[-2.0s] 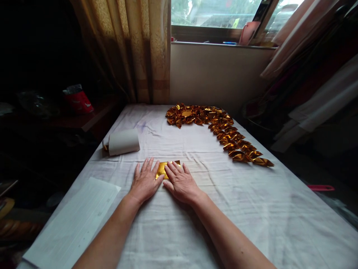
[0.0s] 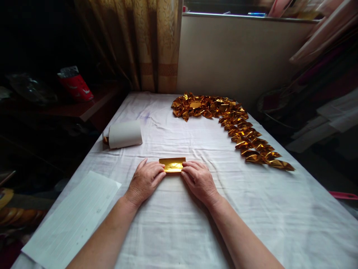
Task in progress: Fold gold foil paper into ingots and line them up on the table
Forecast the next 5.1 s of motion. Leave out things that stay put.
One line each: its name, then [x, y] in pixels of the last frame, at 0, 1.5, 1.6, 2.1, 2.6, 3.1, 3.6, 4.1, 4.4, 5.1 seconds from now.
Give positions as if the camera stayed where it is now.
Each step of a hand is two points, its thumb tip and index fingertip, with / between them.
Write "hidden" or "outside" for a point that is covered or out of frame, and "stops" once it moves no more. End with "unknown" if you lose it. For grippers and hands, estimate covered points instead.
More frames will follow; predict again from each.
left hand: [165, 173]/[165, 174] [161, 169]/[158, 175] [162, 169]/[158, 175] [162, 169]/[158, 175] [161, 170]/[158, 175] [161, 170]/[162, 171] [167, 171]/[164, 171] [165, 171]/[164, 170] [178, 183]/[183, 173] [161, 190]/[164, 174]
right hand: [182, 171]/[179, 172] [184, 167]/[187, 172] [184, 167]/[187, 172] [183, 167]/[186, 172] [184, 167]/[186, 168] [183, 168]/[181, 167] [174, 168]/[180, 167] [187, 165]/[188, 167] stops

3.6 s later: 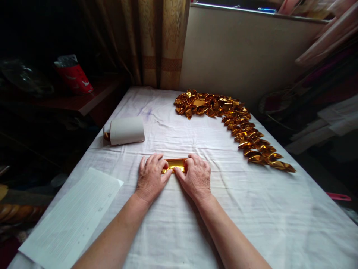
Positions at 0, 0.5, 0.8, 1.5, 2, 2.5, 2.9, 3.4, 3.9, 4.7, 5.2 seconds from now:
left hand: [170, 170]/[167, 169] [168, 169]/[167, 169] [181, 182]/[187, 172] [164, 189]/[167, 172] [161, 185]/[167, 170] [166, 182]/[168, 171] [183, 184]/[185, 170] [164, 183]/[167, 172] [166, 167]/[163, 157] [165, 169]/[161, 165] [165, 168]/[161, 169]
right hand: [177, 166]/[183, 166] [191, 164]/[191, 166] [191, 164]/[191, 166] [192, 163]/[192, 165] [166, 186]/[166, 167] [183, 185]/[184, 168] [183, 185]/[183, 167] [183, 185]/[183, 168] [182, 187]/[181, 167] [182, 191]/[179, 169] [182, 192]/[179, 171]

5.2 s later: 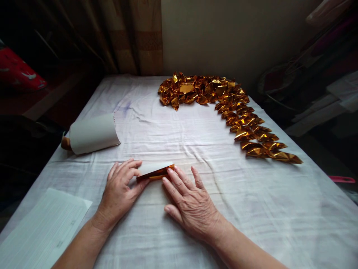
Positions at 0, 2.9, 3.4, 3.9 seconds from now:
gold foil paper sheet: [156, 172] [144, 174] [145, 176] [145, 177]
left hand: [145, 178]/[140, 179] [159, 190]/[163, 187] [148, 183]/[153, 178] [135, 173]/[127, 157]

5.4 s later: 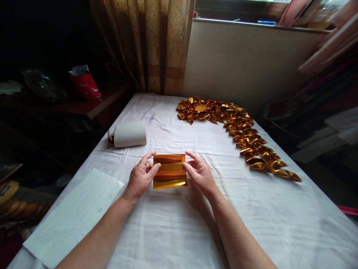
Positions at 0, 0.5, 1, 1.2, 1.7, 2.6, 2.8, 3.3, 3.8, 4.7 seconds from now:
gold foil paper sheet: [169, 171] [168, 173] [170, 163] [169, 162] [164, 158] [173, 165] [176, 167] stops
left hand: [159, 164]/[156, 152] [158, 163]/[155, 150] [173, 177]/[174, 166] [174, 177]/[172, 164] [165, 170]/[167, 164] [163, 168]/[165, 164] [167, 174]/[169, 166] [168, 180]/[170, 179] [168, 174]/[167, 174] [180, 185]/[182, 179]
right hand: [184, 164]/[183, 153] [181, 172]/[178, 159] [177, 166]/[175, 158] [174, 169]/[172, 159] [173, 175]/[169, 160] [184, 168]/[180, 168] [187, 170]/[182, 168] [187, 180]/[183, 179] [189, 174]/[189, 177] [192, 173]/[189, 170]

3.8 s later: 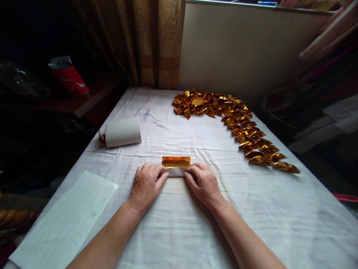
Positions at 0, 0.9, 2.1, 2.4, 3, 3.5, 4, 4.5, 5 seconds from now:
gold foil paper sheet: [176, 167] [175, 165] [176, 166] [176, 164] [176, 166] [176, 166] [177, 165] [179, 179] [181, 177]
left hand: [165, 173]/[164, 174] [177, 184]/[180, 178] [170, 192]/[173, 176] [168, 191]/[173, 175] [165, 178]/[163, 171] [168, 175]/[166, 167] [165, 173]/[166, 173] [166, 171]/[164, 160] [182, 198]/[183, 177]
right hand: [186, 172]/[186, 175] [190, 171]/[186, 167] [181, 189]/[181, 172] [170, 193]/[170, 173] [188, 188]/[186, 172] [186, 174]/[187, 164] [189, 174]/[188, 172] [195, 171]/[194, 165] [194, 168]/[193, 161]

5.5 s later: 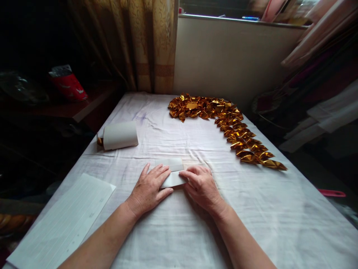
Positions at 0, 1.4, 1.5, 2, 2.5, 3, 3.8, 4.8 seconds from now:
left hand: [171, 188]/[172, 172] [165, 181]/[171, 173] [165, 181]/[171, 172] [166, 182]/[171, 172] [171, 189]/[172, 175] [169, 195]/[170, 177] [161, 197]/[164, 179] [170, 193]/[172, 184]
right hand: [189, 182]/[180, 175] [180, 171]/[181, 174] [181, 170]/[182, 174] [181, 170]/[182, 171] [179, 172]/[181, 172] [180, 174]/[181, 173] [172, 184]/[166, 170] [177, 187]/[172, 183]

